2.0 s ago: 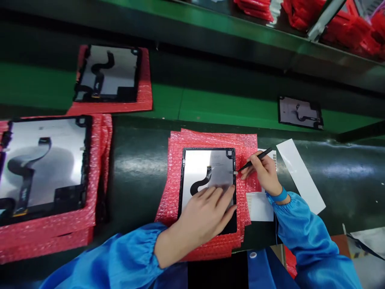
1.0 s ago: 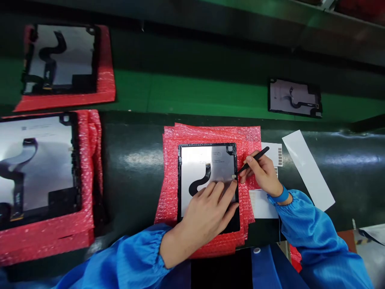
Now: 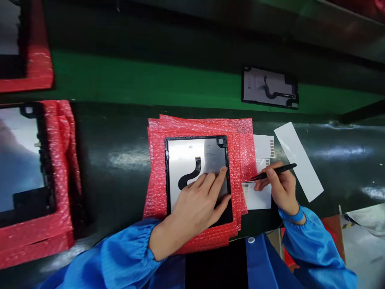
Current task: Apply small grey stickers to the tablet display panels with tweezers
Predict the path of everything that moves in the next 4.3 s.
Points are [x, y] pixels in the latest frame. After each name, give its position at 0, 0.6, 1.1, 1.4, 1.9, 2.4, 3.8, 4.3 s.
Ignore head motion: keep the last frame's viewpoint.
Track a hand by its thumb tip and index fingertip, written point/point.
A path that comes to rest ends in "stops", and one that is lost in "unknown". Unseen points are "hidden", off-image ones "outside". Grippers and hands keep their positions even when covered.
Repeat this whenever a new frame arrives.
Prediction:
black tweezers: [274, 172] [268, 183] [269, 182] [269, 180] [270, 177] [268, 179] [269, 179] [274, 180]
left hand: [227, 191]/[225, 168] [226, 190]/[225, 168] [226, 191]/[230, 169] [225, 193]/[230, 169] [224, 197]/[229, 173] [223, 196]/[229, 174] [223, 197]/[228, 174] [221, 207]/[228, 184]
right hand: [267, 169]/[264, 173] [259, 182]/[258, 183] [260, 180]/[259, 183] [262, 178]/[261, 183] [265, 174]/[265, 179] [263, 175]/[263, 180] [264, 175]/[265, 181] [271, 175]/[269, 180]

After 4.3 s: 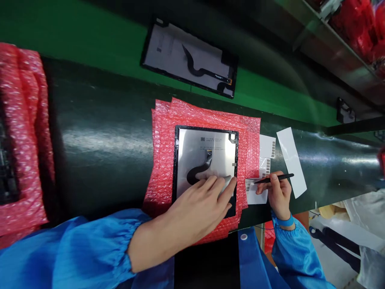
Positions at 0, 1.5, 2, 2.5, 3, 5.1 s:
black tweezers: [274, 178] [210, 154] [210, 154] [237, 151] [278, 160] [290, 158]
tablet display panel: [206, 170] [206, 170] [206, 170] [206, 170] [208, 188] [235, 22]
tablet display panel: [6, 161] [6, 161] [6, 161] [6, 161] [6, 161] [188, 160]
red bubble wrap sleeve: [207, 120] [207, 120] [207, 120] [207, 120] [217, 117] [188, 77]
red bubble wrap sleeve: [15, 215] [15, 215] [15, 215] [15, 215] [15, 215] [186, 217]
small grey sticker: [253, 184] [179, 160] [186, 162] [178, 159] hidden hidden
left hand: [226, 201]/[233, 180] [205, 203]/[204, 186] [206, 217]/[203, 187] [178, 178]/[170, 181] [173, 165]/[168, 170] [193, 90]/[178, 76]
right hand: [273, 174]/[269, 178] [194, 152]/[196, 156] [193, 153]/[196, 155] [229, 143]/[227, 150] [275, 156]/[268, 158] [285, 154]/[285, 149]

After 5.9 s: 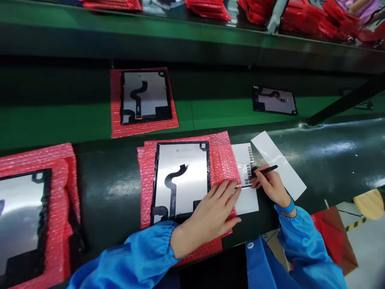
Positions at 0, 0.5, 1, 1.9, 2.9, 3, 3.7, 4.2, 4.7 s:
black tweezers: [263, 172] [262, 171] [240, 157] [225, 156] [225, 156] [225, 157] [224, 156] [255, 189] [250, 187]
small grey sticker: hidden [248, 181] [220, 168] [208, 168] stops
left hand: [240, 218]/[239, 190] [238, 216]/[238, 189] [237, 214]/[235, 195] [208, 188]/[209, 173] [208, 188]/[209, 174] [208, 189]/[209, 173] [208, 188]/[208, 171] [208, 186]/[206, 168] [217, 221]/[225, 204]
right hand: [256, 171]/[255, 173] [254, 171]/[254, 173] [235, 157]/[236, 160] [217, 156]/[221, 161] [217, 155]/[220, 160] [217, 155]/[220, 160] [216, 154]/[220, 159] [247, 189]/[245, 190] [242, 188]/[241, 191]

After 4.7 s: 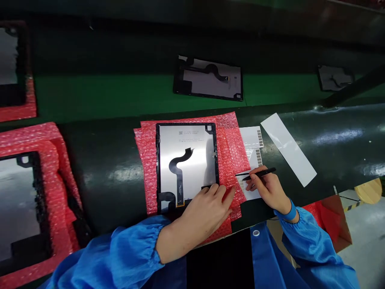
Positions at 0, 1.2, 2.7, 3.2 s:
black tweezers: [260, 173] [260, 171] [180, 133] [179, 133]
small grey sticker: hidden [241, 180] [161, 151] [161, 151]
left hand: [226, 206]/[233, 189] [229, 198]/[236, 185] [202, 194]/[198, 170] [203, 198]/[199, 170]
right hand: [251, 174]/[250, 177] [253, 171]/[255, 174] [165, 135]/[174, 141] [166, 135]/[174, 140]

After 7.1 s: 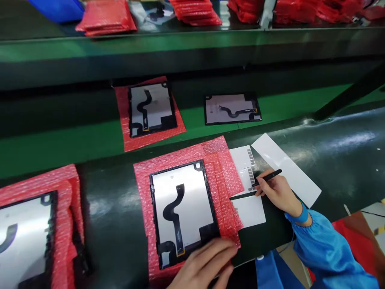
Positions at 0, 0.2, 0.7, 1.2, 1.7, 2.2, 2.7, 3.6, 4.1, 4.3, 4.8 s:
black tweezers: [267, 177] [265, 176] [265, 177] [239, 164] [221, 173] [221, 173] [222, 172] [256, 201] [254, 198] [254, 196] [196, 177]
red bubble wrap sleeve: [220, 197] [215, 173] stops
small grey sticker: hidden hidden [251, 189] [218, 180] [202, 188] [203, 189] [207, 189] [207, 189] [207, 189] [207, 189] hidden
small grey sticker: hidden hidden hidden hidden hidden hidden hidden hidden hidden [237, 208] [174, 195]
left hand: [231, 260]/[244, 240] [244, 220]/[246, 195] [247, 216]/[245, 187] [242, 227]/[235, 215] [214, 215]/[213, 194] [214, 216]/[212, 193] [212, 216]/[211, 192] [238, 249]/[238, 214] [237, 246]/[237, 216] [238, 245]/[238, 216] [209, 235]/[205, 203]
right hand: [257, 177]/[258, 180] [256, 178]/[257, 181] [255, 177]/[258, 181] [232, 166]/[234, 168] [214, 175]/[218, 176] [212, 175]/[217, 178] [213, 176]/[218, 180] [247, 203]/[245, 205] [245, 201]/[245, 204] [246, 198]/[248, 201] [187, 179]/[195, 181]

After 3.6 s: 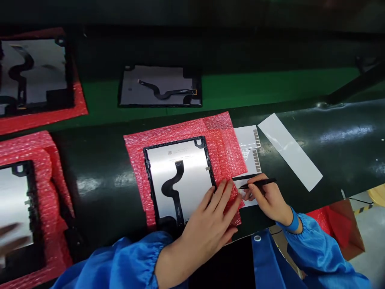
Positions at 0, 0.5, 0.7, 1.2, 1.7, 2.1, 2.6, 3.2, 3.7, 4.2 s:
black tweezers: [259, 183] [257, 180] [257, 178] [200, 153] [167, 156] [165, 156] [168, 154] [241, 143] [243, 147] [245, 146]
tablet display panel: [181, 185] [181, 185] [181, 185] [181, 185] [181, 185] [181, 185] [181, 185] [184, 192] [179, 185] [182, 180]
red bubble wrap sleeve: [219, 161] [219, 161] [219, 161] [219, 161] [219, 161] [219, 161] [219, 161] [219, 181] [220, 171] [220, 173]
small grey sticker: hidden hidden [239, 189] [174, 171] [147, 175] [146, 176] [167, 171] hidden hidden hidden
left hand: [238, 225]/[239, 194] [237, 223]/[238, 196] [237, 222]/[239, 196] [209, 212]/[206, 182] [198, 198]/[200, 181] [195, 198]/[201, 186] [194, 195]/[200, 185] [149, 182]/[156, 183] [150, 171]/[145, 150] [154, 169]/[160, 165]
right hand: [249, 185]/[246, 186] [248, 182]/[247, 185] [250, 179]/[251, 182] [189, 154]/[198, 158] [153, 157]/[169, 161] [151, 157]/[166, 162] [153, 156]/[168, 160] [231, 141]/[235, 144] [235, 147]/[234, 146] [240, 144]/[236, 144]

